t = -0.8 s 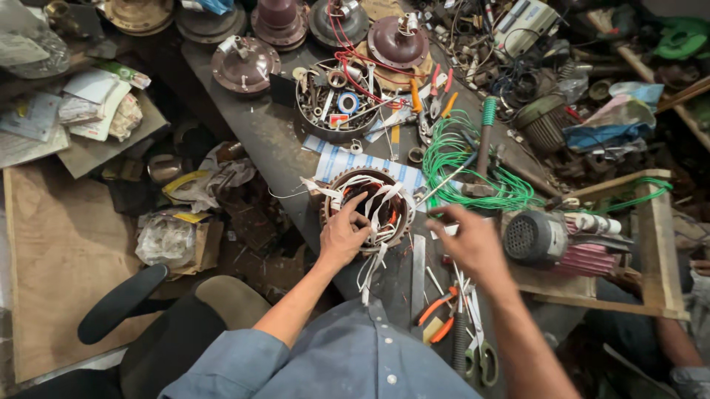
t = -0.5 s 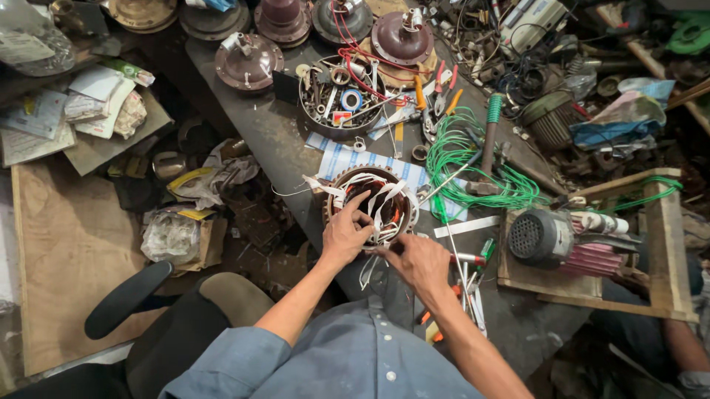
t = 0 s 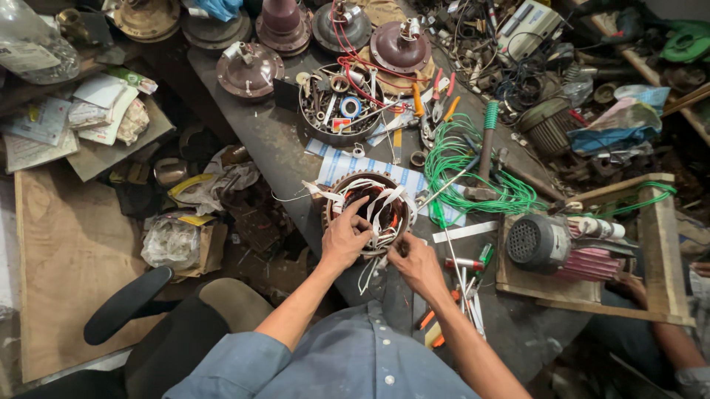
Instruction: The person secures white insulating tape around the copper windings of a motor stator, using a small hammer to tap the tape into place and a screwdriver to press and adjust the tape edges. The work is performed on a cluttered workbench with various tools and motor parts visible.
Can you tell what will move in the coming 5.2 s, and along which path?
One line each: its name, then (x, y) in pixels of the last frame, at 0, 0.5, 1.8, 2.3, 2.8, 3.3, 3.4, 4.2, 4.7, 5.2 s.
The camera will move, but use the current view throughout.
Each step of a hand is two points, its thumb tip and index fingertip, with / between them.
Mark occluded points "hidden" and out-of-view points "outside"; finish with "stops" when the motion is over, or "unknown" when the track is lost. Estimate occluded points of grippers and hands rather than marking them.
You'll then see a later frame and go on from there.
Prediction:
white insulating tape strip: (379, 226) (383, 228) (374, 235) (372, 240) (375, 239) (373, 235) (373, 234) (374, 233) (379, 251) (385, 252)
left hand: (371, 234)/(366, 197) (371, 234)/(365, 194) (370, 235)/(365, 195) (370, 234)/(362, 195) (369, 227)/(363, 189) (369, 232)/(363, 191) (371, 241)/(368, 201) (376, 258)/(375, 237) stops
right hand: (391, 250)/(398, 250) (394, 257)/(393, 255) (382, 241)/(386, 221) (379, 243)/(384, 226) (377, 239)/(382, 227) (376, 233)/(384, 224) (378, 232)/(383, 224) (377, 227)/(382, 220) (383, 263)/(390, 258) (388, 260)/(389, 261)

